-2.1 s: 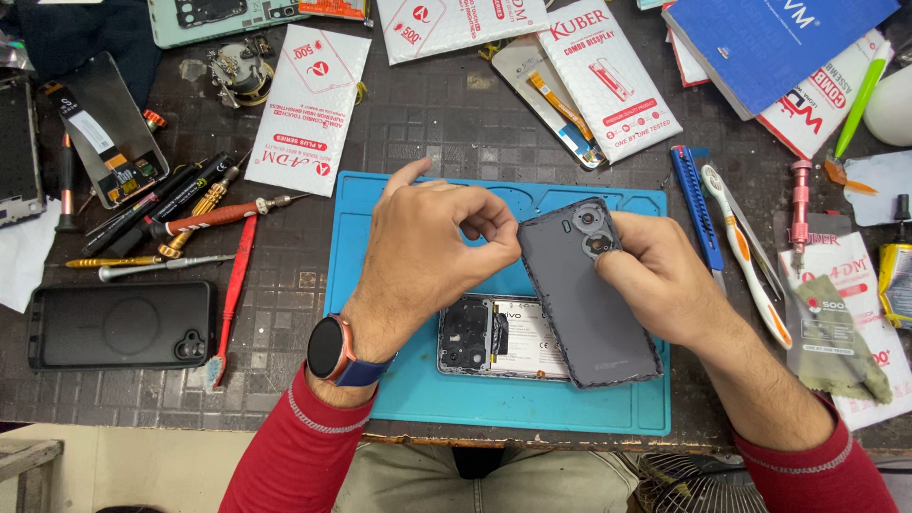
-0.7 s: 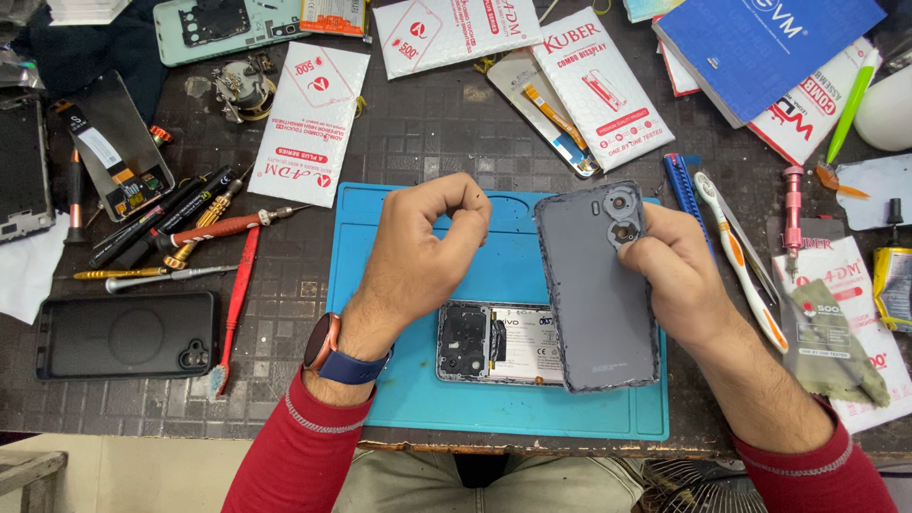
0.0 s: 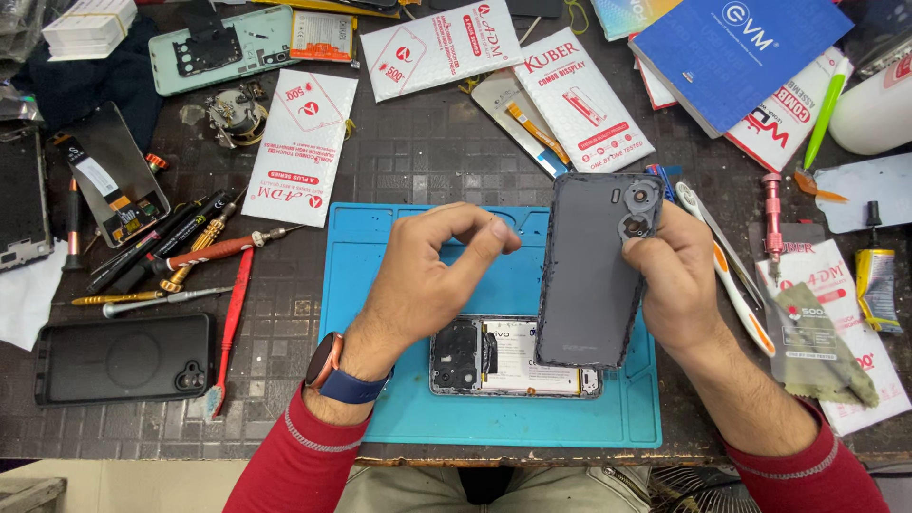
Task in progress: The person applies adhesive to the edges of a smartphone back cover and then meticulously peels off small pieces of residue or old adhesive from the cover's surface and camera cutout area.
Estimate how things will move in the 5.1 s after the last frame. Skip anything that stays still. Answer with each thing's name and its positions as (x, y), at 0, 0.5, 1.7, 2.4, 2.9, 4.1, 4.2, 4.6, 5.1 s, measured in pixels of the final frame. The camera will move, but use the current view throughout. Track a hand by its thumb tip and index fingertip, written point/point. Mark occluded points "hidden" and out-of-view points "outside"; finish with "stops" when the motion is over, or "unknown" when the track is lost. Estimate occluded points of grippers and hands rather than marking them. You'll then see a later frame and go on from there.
dark grey phone back cover: (596, 269) (588, 267) (561, 269) (560, 270) (560, 270) (559, 266) (558, 267) (560, 268) (563, 278)
left hand: (503, 230)/(511, 239) (517, 259)/(511, 255) (512, 279)/(504, 275) (516, 280)/(505, 276) (517, 280)/(505, 278) (515, 273)/(504, 266) (515, 273)/(504, 268) (515, 275)/(504, 273) (494, 257)/(487, 253)
right hand: (639, 246)/(606, 229) (628, 245)/(601, 231) (597, 248)/(573, 244) (589, 246)/(567, 245) (593, 243)/(569, 242) (590, 243)/(573, 246) (589, 242)/(569, 243) (590, 241)/(568, 238) (590, 246)/(569, 251)

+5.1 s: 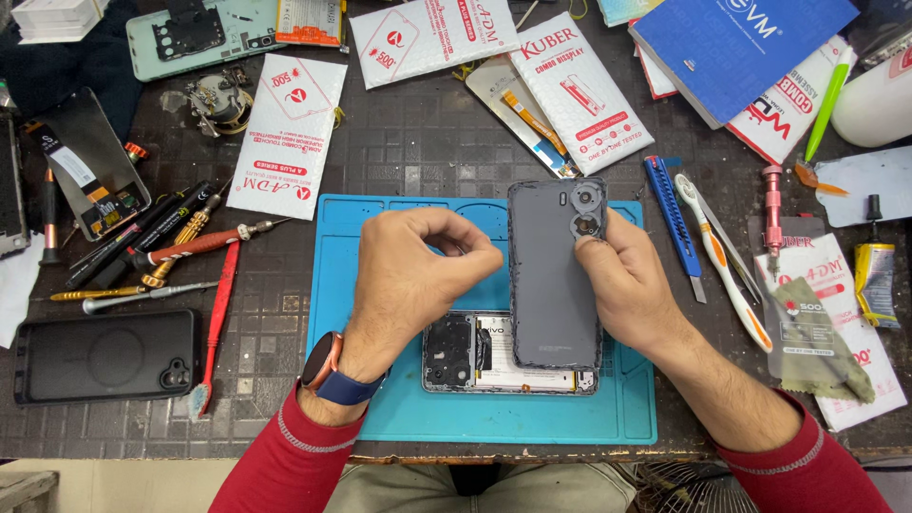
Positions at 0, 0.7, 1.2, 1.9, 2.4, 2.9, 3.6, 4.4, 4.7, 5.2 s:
left hand: (487, 252)/(479, 248) (513, 251)/(503, 250) (509, 263)/(498, 258) (506, 261)/(497, 254) (502, 259)/(496, 251) (506, 252)/(504, 257) (457, 206)/(457, 253) (506, 268)/(493, 263) (492, 250)/(482, 247) (498, 236)/(492, 235)
right hand: (584, 240)/(563, 246) (597, 232)/(568, 224) (586, 242)/(568, 240) (588, 241)/(567, 242) (589, 243)/(562, 240) (591, 242)/(568, 250) (601, 239)/(583, 250) (579, 247)/(575, 263) (581, 249)/(581, 269) (577, 254)/(561, 260)

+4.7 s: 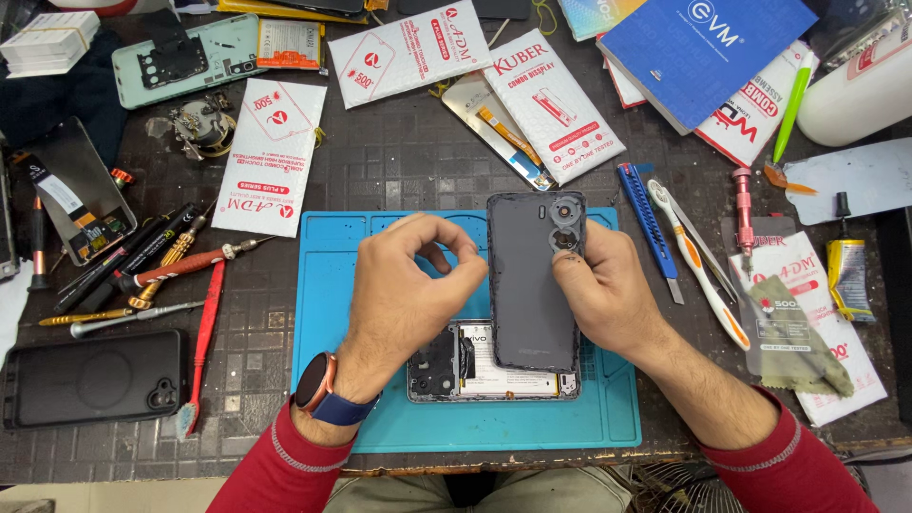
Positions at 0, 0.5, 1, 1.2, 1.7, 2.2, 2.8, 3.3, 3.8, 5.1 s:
dark grey phone back cover: (536, 281) (531, 285) (527, 289) (527, 289) (538, 302) (547, 312) (545, 311) (542, 305) (544, 304) (561, 321)
left hand: (473, 259)/(464, 257) (478, 245)/(473, 244) (471, 250)/(467, 248) (470, 247)/(466, 248) (466, 245)/(462, 243) (467, 270)/(458, 267) (469, 268)/(453, 268) (447, 242)/(435, 245) (429, 219)/(430, 243) (472, 244)/(466, 241)
right hand: (562, 255)/(563, 274) (558, 260)/(542, 267) (550, 264)/(546, 275) (549, 266)/(546, 279) (554, 278)/(555, 287) (552, 282)/(550, 293) (554, 279)/(547, 288) (556, 274)/(556, 288) (562, 272)/(561, 282) (562, 289)/(560, 299)

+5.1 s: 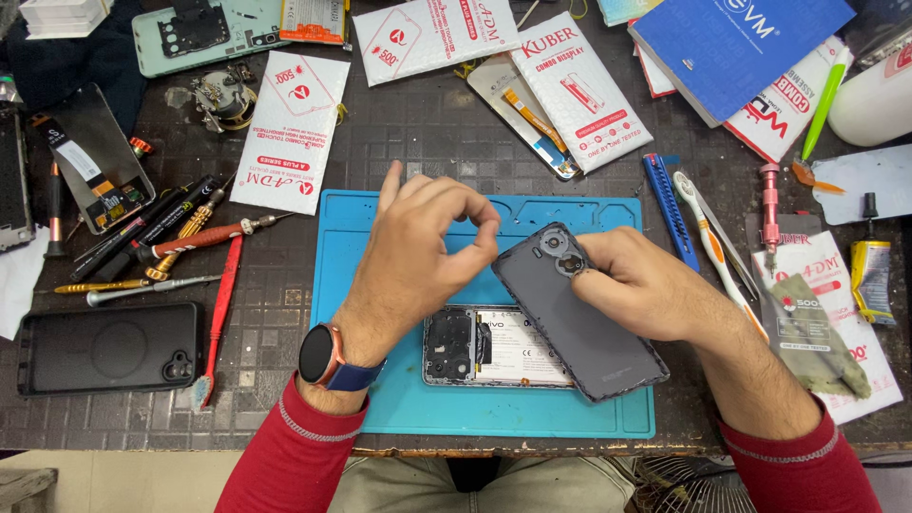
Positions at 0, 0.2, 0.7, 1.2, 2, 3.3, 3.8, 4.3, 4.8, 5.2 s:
dark grey phone back cover: (579, 312) (559, 283) (502, 266) (493, 301) (492, 311) (497, 323) (497, 324) (500, 324) (501, 317) (506, 314)
left hand: (494, 230)/(487, 226) (474, 201)/(471, 202) (501, 258)/(507, 234) (501, 288)/(514, 267) (503, 300)/(510, 279) (508, 308)/(503, 301) (509, 310)/(511, 300) (512, 311)/(505, 302) (509, 303)/(517, 288) (515, 291)/(535, 285)
right hand: (582, 280)/(579, 290) (582, 257)/(563, 258) (599, 211)/(572, 200) (567, 227)/(565, 224) (564, 256)/(566, 251) (617, 211)/(608, 232) (568, 256)/(566, 247) (564, 259)/(568, 254) (564, 251)/(575, 245) (580, 229)/(581, 230)

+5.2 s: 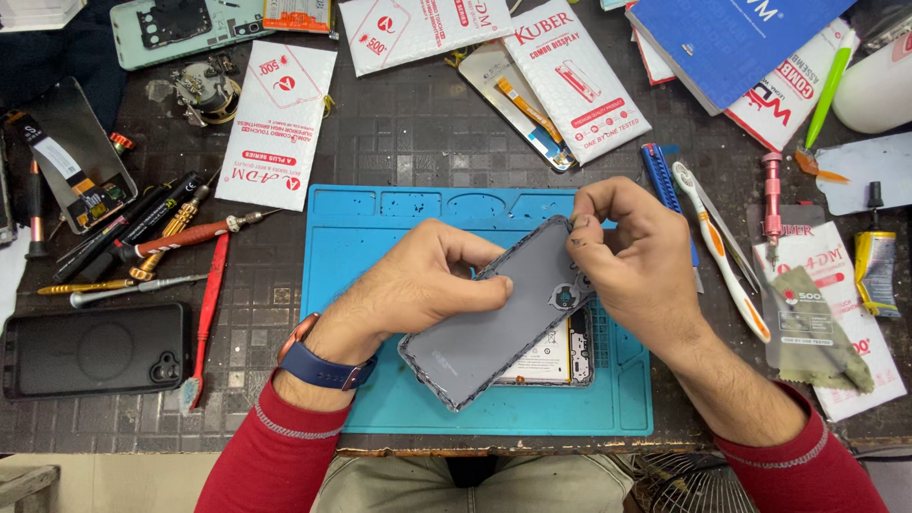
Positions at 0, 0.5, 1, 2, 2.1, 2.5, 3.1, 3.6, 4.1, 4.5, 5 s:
dark grey phone back cover: (497, 312) (501, 305) (513, 280) (482, 200) stops
left hand: (507, 289)/(527, 282) (508, 280)/(522, 277) (511, 260)/(524, 251) (467, 193)/(476, 190) (466, 196)/(475, 186) (466, 192)/(475, 187) (465, 195)/(474, 187) (467, 196)/(475, 188) (467, 194)/(470, 201) stops
right hand: (573, 225)/(574, 225) (668, 195)/(665, 225) (628, 195)/(653, 237) (561, 227)/(550, 242) (552, 242)/(550, 249) (588, 240)/(584, 267) (554, 241)/(548, 237) (558, 229)/(541, 215) (563, 237)/(549, 240) (567, 243)/(557, 253) (552, 258)/(564, 255)

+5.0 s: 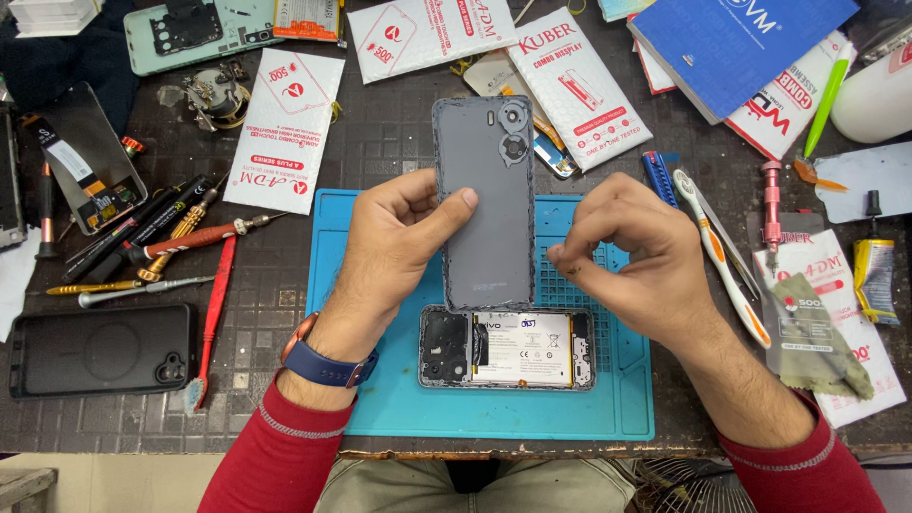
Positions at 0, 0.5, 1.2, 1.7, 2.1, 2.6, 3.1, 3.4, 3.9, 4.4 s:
right hand: (557, 260)/(569, 256) (568, 275)/(572, 278) (594, 253)/(594, 258) (595, 250)/(594, 273) (595, 238)/(637, 273) (602, 256)/(595, 290) (588, 257)/(612, 280) (600, 268)/(607, 289) (605, 273)/(624, 283) (624, 289)/(625, 286)

